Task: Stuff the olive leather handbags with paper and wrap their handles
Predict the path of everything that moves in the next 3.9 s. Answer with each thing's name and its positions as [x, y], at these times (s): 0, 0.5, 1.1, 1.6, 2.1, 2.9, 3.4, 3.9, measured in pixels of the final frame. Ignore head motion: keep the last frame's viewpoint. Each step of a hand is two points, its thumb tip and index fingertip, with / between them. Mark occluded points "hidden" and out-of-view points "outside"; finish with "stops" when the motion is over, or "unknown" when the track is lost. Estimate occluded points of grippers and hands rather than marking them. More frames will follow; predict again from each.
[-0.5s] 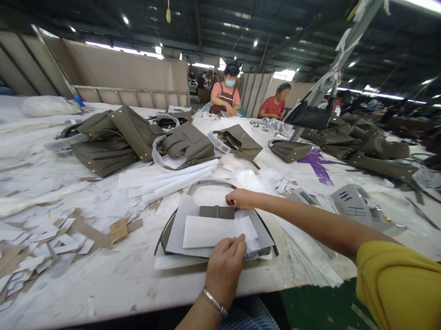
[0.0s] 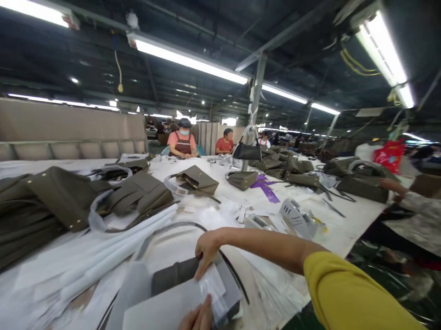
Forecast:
olive handbag wrapped in white paper: [176, 298] [176, 298] [172, 306] [172, 300] [190, 286] [194, 281] [185, 270] [168, 259]
right hand: [201, 283]/[205, 264] [201, 276]/[201, 262] [222, 324]/[208, 300] [223, 312]/[207, 289] [229, 296]/[216, 280] outside/[192, 315] outside/[178, 305] [247, 251]/[239, 250]

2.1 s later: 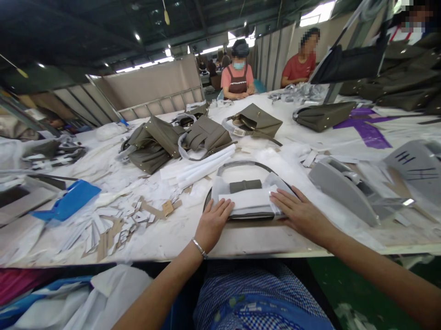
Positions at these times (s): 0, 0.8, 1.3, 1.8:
olive handbag wrapped in white paper: [247, 201] [250, 198] [243, 190] [230, 182]
left hand: [226, 215]/[234, 204] [223, 220]/[232, 207] [220, 217]/[221, 199] [215, 211]/[206, 195]
right hand: [280, 215]/[269, 203] [250, 226]/[248, 215] [245, 222]/[238, 206] [308, 192]/[298, 189]

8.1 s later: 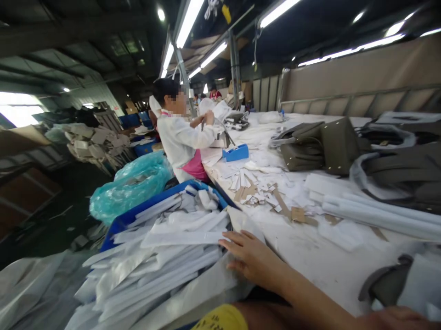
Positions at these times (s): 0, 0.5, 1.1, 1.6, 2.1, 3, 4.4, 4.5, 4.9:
right hand: [231, 269]/[218, 243] [351, 259]/[338, 249] outside [432, 266]/outside outside outside unknown

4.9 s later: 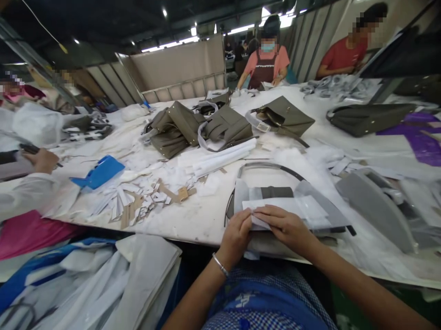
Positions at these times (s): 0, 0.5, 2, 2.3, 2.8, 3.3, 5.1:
left hand: [253, 229]/[255, 216] [250, 228]/[257, 215] [250, 227]/[262, 217] [250, 227]/[262, 217] [250, 227]/[263, 217] [252, 227]/[264, 218] [263, 234]/[262, 220]
right hand: [270, 222]/[253, 216] [266, 257]/[259, 253] [267, 267]/[254, 254] [261, 255]/[250, 251] [275, 284]/[262, 279] [274, 258]/[268, 245] unknown

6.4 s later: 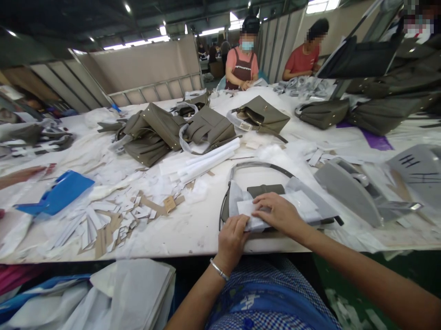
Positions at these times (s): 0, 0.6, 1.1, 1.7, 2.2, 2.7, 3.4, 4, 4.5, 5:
strip of clear tape: hidden hidden hidden [433, 205] [386, 226] [380, 240] [254, 215] [250, 214] [248, 209] [248, 211]
right hand: [253, 211]/[255, 212] [258, 201]/[256, 198] [384, 179]/[381, 189] outside [422, 218]/[408, 223] [414, 236]/[404, 235] [253, 212]/[253, 209] [249, 210]/[249, 202] [243, 200]/[245, 190] [240, 199]/[244, 194]

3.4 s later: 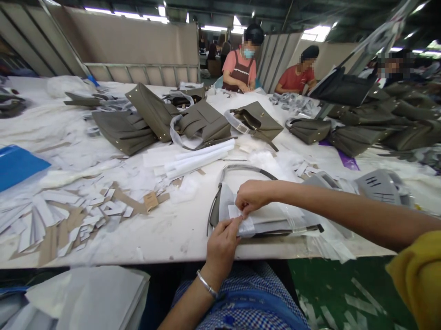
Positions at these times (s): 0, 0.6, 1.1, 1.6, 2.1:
left hand: [235, 232]/[241, 216] [237, 232]/[245, 220] [238, 231]/[244, 220] [239, 232]/[246, 222] [240, 233]/[248, 223]
right hand: [245, 217]/[245, 213] [240, 214]/[241, 206] [235, 203]/[236, 193] [232, 202]/[235, 196] [229, 190]/[237, 199]

